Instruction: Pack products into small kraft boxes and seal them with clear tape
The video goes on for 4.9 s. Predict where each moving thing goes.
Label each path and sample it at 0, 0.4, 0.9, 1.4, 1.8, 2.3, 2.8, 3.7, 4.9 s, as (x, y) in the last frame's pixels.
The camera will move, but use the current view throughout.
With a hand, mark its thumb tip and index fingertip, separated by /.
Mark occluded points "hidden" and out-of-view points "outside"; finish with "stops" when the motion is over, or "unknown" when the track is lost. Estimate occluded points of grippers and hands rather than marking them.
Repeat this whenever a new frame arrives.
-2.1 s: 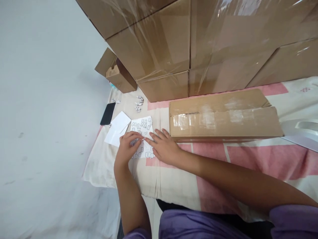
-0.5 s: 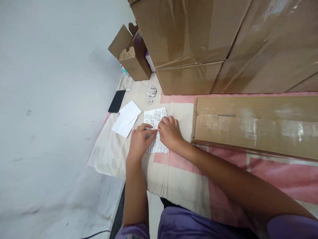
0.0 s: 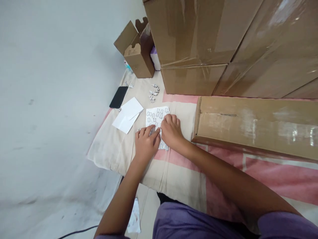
taped kraft box: (258, 127) (258, 127) (258, 127) (237, 125) (224, 122) (229, 123) (232, 123) (233, 123) (229, 126)
small white sticker: (159, 131) (158, 135) (156, 143) outside (307, 157) (296, 152) (294, 152) (292, 152) (248, 156)
left hand: (157, 134)/(160, 130) (157, 135)/(161, 129) (157, 135)/(159, 132) (198, 121)/(194, 103) (208, 94)/(206, 83) (210, 97)/(210, 83) (215, 97)/(214, 83) stops
right hand: (162, 128)/(162, 125) (166, 125)/(163, 124) (158, 146)/(158, 148) outside (306, 157)/(308, 159) (302, 155)/(294, 154) (297, 156)/(297, 153) (291, 159)/(296, 147) (297, 151)/(288, 141)

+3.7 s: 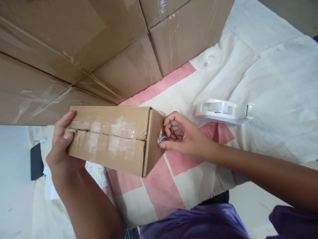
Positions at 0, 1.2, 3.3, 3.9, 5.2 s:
pink and teal wipes pack: (2, 129) (2, 129) (2, 129) (8, 122) hidden
small white sticker: (161, 139) (162, 146) hidden hidden hidden
left hand: (73, 132)/(71, 113) (76, 131)/(74, 111) (72, 161)/(73, 152) (16, 124)/(24, 126) unknown
right hand: (158, 149)/(166, 129) (161, 138)/(163, 125) unknown

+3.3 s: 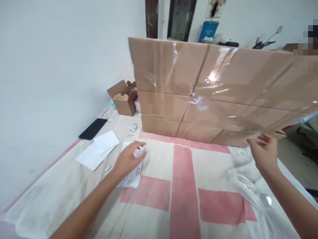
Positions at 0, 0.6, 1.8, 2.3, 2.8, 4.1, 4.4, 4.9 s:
kraft box with notched flaps: (124, 100) (123, 97) (56, 154) (193, 206) (197, 214) (190, 234) (193, 237) (196, 229)
pink and teal wipes pack: (113, 105) (112, 102) hidden hidden (201, 165) hidden (212, 206) (197, 211)
left hand: (145, 151)/(146, 146) (111, 104)/(110, 106) unknown

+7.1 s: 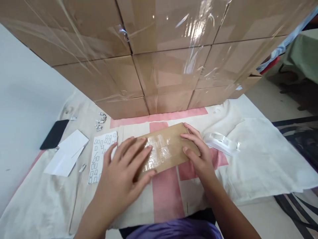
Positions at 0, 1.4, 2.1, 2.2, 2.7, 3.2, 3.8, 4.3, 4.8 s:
kraft box with notched flaps: (161, 151) (142, 147) stops
white tape dispenser: (221, 143) (211, 147) (211, 154) (213, 154) (214, 155) (215, 158) stops
left hand: (148, 166)/(151, 149) (216, 163)/(220, 145) (222, 164)/(214, 139) (221, 164)/(214, 139) (222, 166)/(215, 140) (220, 167)/(215, 142) (214, 163)/(216, 143) (213, 162)/(215, 143) (215, 164)/(215, 142)
right hand: (183, 147)/(180, 137) (228, 149)/(218, 152) (220, 155)/(222, 162) (222, 162)/(225, 169) (219, 163)/(228, 177) (218, 164)/(232, 179) (219, 165)/(229, 179) (218, 166)/(227, 178) (219, 168)/(226, 181)

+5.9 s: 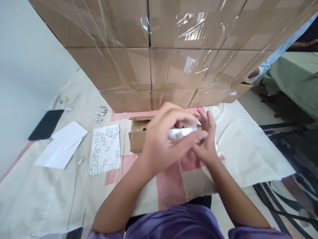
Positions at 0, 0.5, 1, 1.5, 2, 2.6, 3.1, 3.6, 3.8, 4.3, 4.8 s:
kraft box with notched flaps: (144, 133) (161, 134) (162, 131) (163, 130) (165, 130) (164, 129) (167, 129) stops
strip of clear tape: (181, 133) (152, 116) (160, 117) (160, 121) (161, 125) (160, 126) (157, 129) stops
left hand: (204, 130)/(198, 127) (148, 113)/(148, 123) (157, 119)/(156, 124) (158, 123)/(154, 104) (154, 130)/(161, 113) (156, 123)/(155, 120) (90, 117)/(89, 114) (115, 154)/(117, 154) (112, 153)/(115, 153) (109, 154)/(111, 154) (107, 155)/(106, 153)
right hand: (183, 136)/(204, 108) (185, 128)/(180, 118) (186, 129)/(180, 119) (187, 129)/(180, 119) (186, 128)/(180, 120) (187, 128)/(180, 120) (184, 144)/(180, 139) (135, 187)/(125, 177) (122, 177)/(115, 162) (120, 174)/(111, 163) (120, 170)/(113, 157)

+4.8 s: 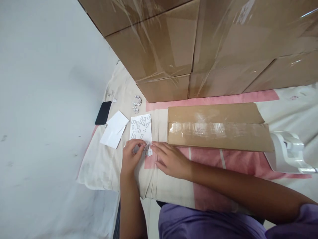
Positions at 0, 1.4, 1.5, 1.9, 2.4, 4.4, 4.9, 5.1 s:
kraft box with notched flaps: (219, 127) (219, 127) (219, 127) (219, 127) (219, 127) (211, 122) (206, 122) (205, 123)
strip of clear tape: (201, 126) (201, 126) (201, 126) (201, 126) (201, 126) (205, 116) (202, 116) (201, 116)
left hand: (144, 144)/(144, 143) (141, 142)/(144, 142) (141, 142)/(142, 143) (140, 143)/(138, 139) (145, 145)/(142, 138) unknown
right hand: (156, 161)/(150, 147) (158, 151)/(158, 151) (158, 151)/(158, 152) (157, 154)/(157, 152) (191, 156)/(189, 161) (233, 159)/(241, 165) (234, 153)/(236, 143) (234, 153)/(237, 143)

